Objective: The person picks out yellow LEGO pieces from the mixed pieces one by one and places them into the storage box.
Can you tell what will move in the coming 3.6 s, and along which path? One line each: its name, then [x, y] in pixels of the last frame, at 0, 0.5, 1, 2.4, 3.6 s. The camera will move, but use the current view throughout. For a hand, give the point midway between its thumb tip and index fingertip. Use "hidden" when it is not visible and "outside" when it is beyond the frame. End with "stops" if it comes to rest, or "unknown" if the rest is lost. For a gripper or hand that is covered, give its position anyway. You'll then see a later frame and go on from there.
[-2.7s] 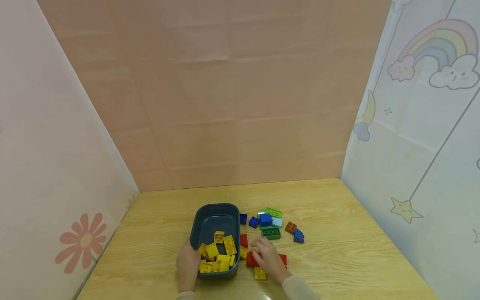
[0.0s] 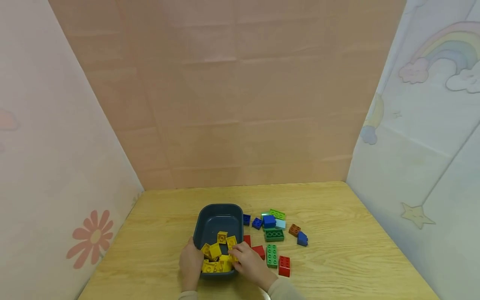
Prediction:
yellow LEGO brick: [246, 254] [246, 254] [247, 253] hidden [248, 235]
right hand: [232, 262] [247, 249] [248, 257] [251, 262] [250, 244]

